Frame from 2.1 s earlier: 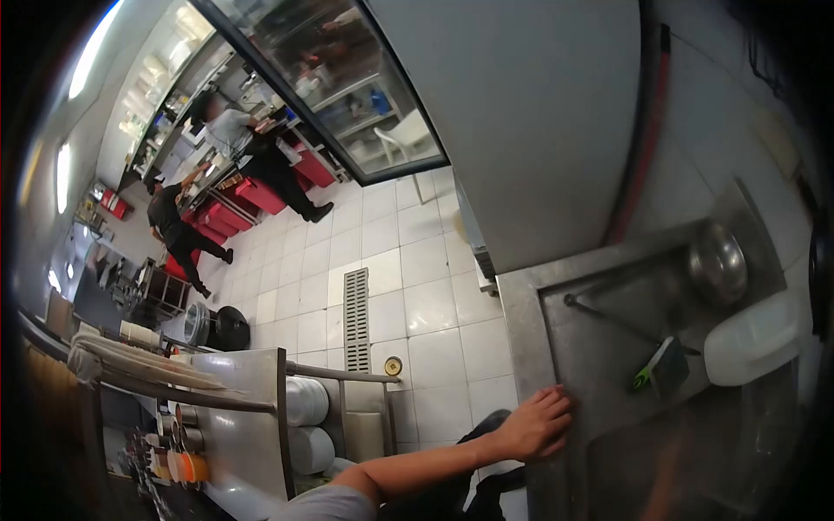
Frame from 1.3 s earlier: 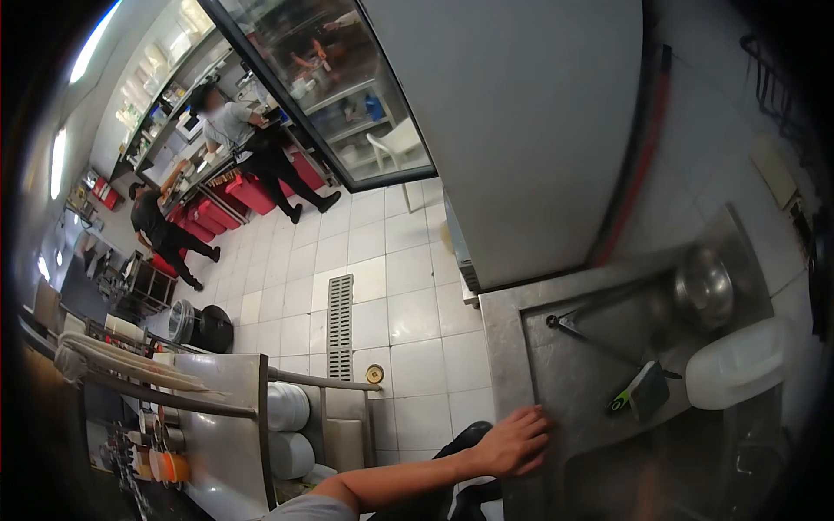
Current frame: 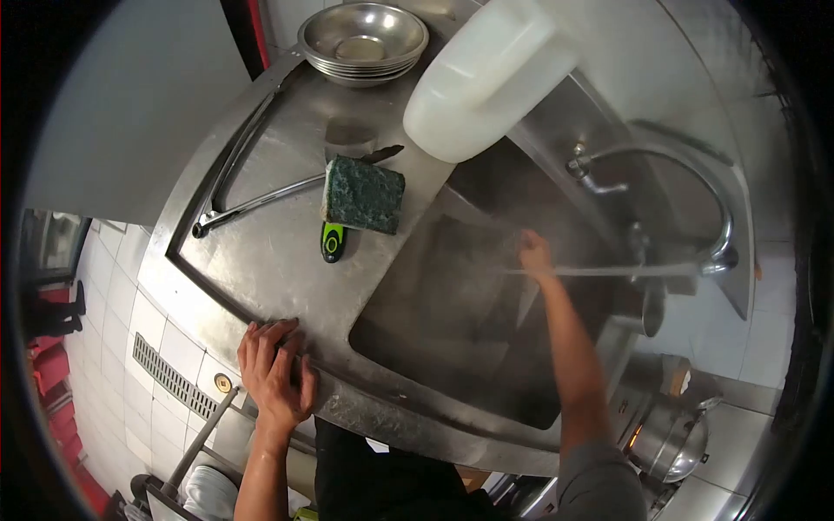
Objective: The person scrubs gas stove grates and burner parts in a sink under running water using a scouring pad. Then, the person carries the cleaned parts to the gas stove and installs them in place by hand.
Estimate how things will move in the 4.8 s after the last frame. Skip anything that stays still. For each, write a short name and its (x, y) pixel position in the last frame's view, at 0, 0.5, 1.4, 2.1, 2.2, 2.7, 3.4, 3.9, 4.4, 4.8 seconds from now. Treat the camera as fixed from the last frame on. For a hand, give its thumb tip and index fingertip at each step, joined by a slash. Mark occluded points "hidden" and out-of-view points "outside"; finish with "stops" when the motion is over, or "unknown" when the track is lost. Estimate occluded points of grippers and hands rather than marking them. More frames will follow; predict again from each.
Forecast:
steel wool scouring pad: (517, 244) (480, 244) (477, 357) (502, 331) (513, 358) (531, 324) (503, 292) (506, 260) (662, 306) (658, 264)
right hand: (511, 243)/(512, 239) (483, 255)/(485, 245) (481, 373)/(475, 358) (504, 349)/(502, 342) (516, 372)/(513, 371) (536, 337)/(528, 324) (515, 285)/(515, 276) (513, 257)/(506, 251) (678, 294)/(670, 273) (666, 274)/(663, 251)

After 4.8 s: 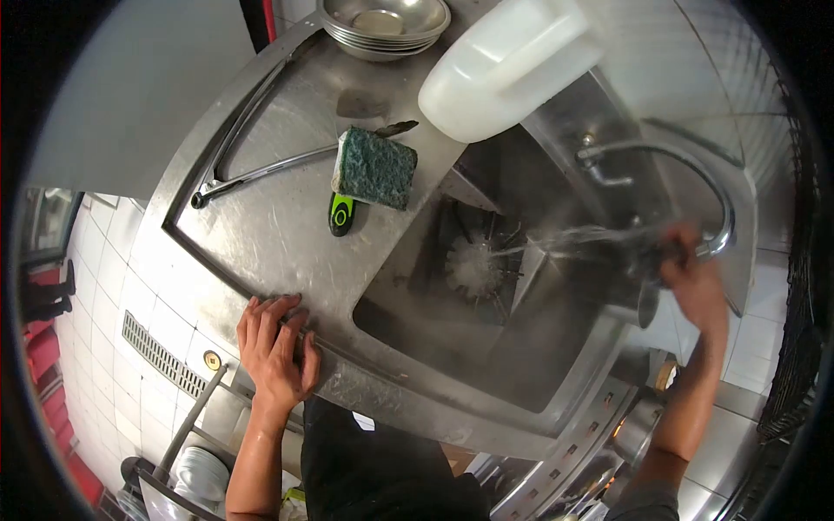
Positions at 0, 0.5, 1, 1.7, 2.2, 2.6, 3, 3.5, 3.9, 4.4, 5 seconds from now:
steel wool scouring pad: (659, 258) (692, 271) (519, 255) (461, 248) (431, 303) (480, 221) (477, 234) (472, 211) (476, 230) (508, 209) (505, 230)
right hand: (666, 268)/(665, 246) (711, 268)/(713, 252) (529, 256)/(530, 234) (460, 265)/(455, 250) (433, 318)/(428, 308) (481, 224)/(479, 209) (484, 249)/(483, 242) (461, 226)/(459, 216) (480, 229)/(480, 220) (529, 205)/(526, 198) (501, 235)/(503, 224)

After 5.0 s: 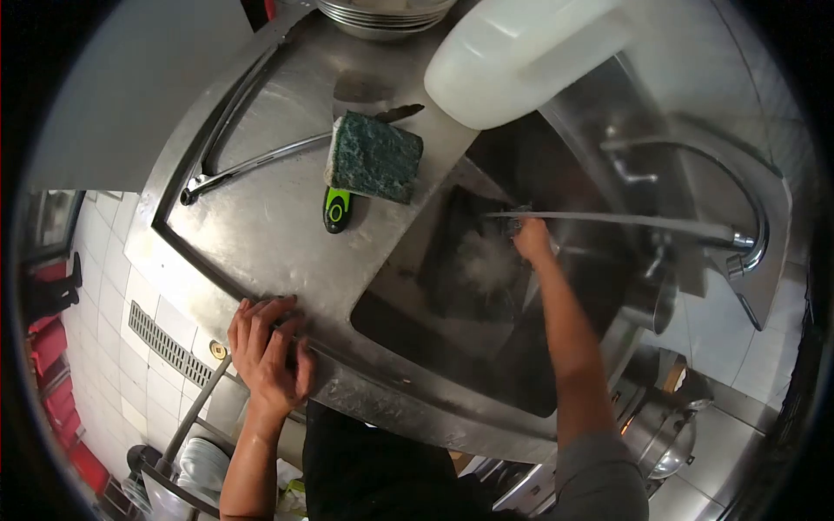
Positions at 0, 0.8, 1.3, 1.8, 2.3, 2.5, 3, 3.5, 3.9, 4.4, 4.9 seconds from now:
steel wool scouring pad: (519, 223) (532, 296) (519, 333) (518, 261) (506, 203) (492, 226) (493, 261) (495, 278) hidden hidden hidden
left hand: (300, 344)/(297, 323) (296, 344)/(295, 325) (296, 344)/(294, 324) (299, 343)/(295, 325) (298, 342)/(293, 324) (300, 343)/(294, 325) (304, 346)/(298, 328) (303, 344)/(296, 326) (319, 353)/(302, 342) (317, 349)/(302, 336) (317, 348)/(303, 335)
right hand: (515, 228)/(517, 216) (534, 306)/(531, 286) (533, 341)/(525, 333) (523, 258)/(521, 256) (512, 205)/(515, 191) (493, 229)/(499, 218) (494, 273)/(495, 266) (495, 279)/(496, 267) (448, 233)/(453, 211) (463, 273)/(465, 265) (461, 282)/(464, 274)

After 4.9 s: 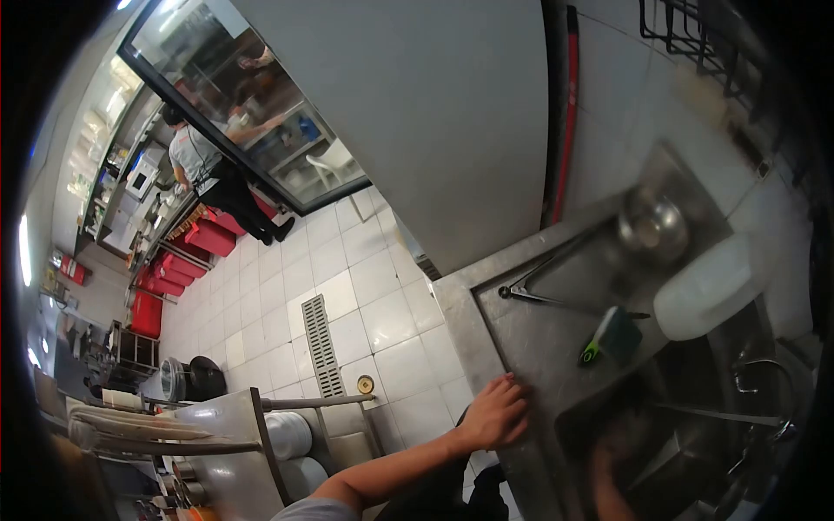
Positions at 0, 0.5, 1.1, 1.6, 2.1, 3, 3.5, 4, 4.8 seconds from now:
steel wool scouring pad: hidden hidden (677, 407) (695, 397) (691, 403) (684, 402) (697, 393) (699, 398) (613, 453)
right hand: (597, 446)/(601, 442) (589, 447)/(594, 442) (693, 403)/(684, 399) (709, 401)/(702, 382) (704, 393)/(700, 384) (699, 388)/(691, 392) (707, 389)/(697, 378) (716, 383)/(709, 380) (595, 462)/(604, 453)

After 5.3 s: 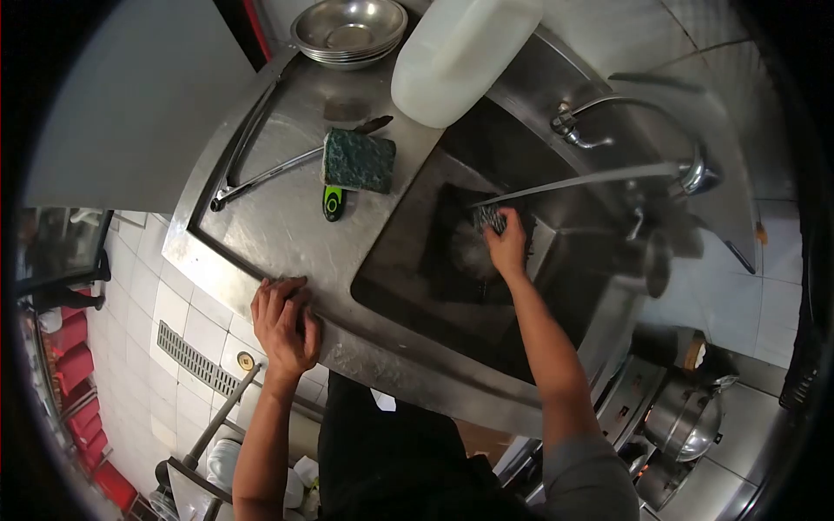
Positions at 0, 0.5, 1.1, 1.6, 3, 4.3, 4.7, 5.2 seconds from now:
steel wool scouring pad: (489, 219) (467, 194) (484, 211) (502, 229) (546, 254) (503, 290) (494, 290) (487, 290)
right hand: (485, 230)/(498, 215) (466, 201)/(463, 191) (486, 224)/(481, 214) (511, 226)/(508, 210) (551, 256)/(545, 248) (508, 308)/(501, 289) (496, 317)/(488, 298) (501, 329)/(499, 319)

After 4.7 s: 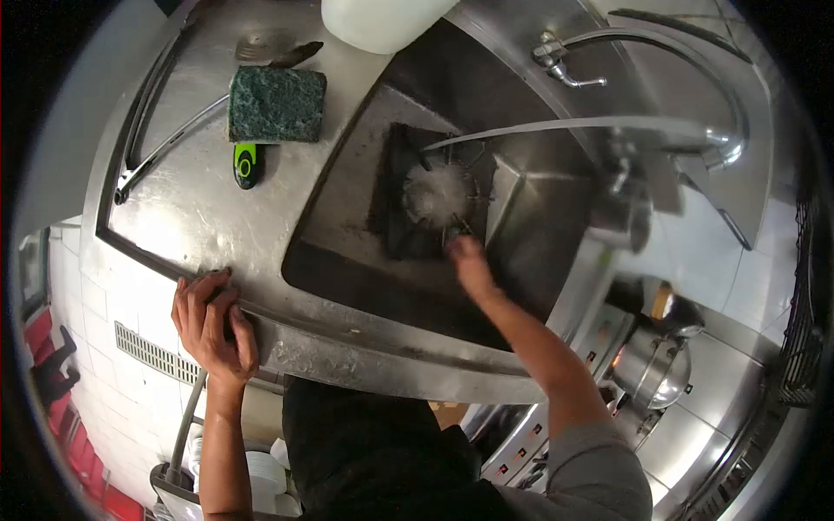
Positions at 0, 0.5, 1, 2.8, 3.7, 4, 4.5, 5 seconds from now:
steel wool scouring pad: (453, 241) (446, 243) (437, 245) (478, 266) (455, 242) (476, 266) (482, 213) (488, 251)
right hand: (458, 271)/(447, 251) (464, 284)/(460, 272) (435, 260)/(431, 245) (471, 277)/(464, 270) (461, 267)/(456, 245) (461, 294)/(461, 281) (486, 227)/(489, 215) (488, 244)/(486, 240)

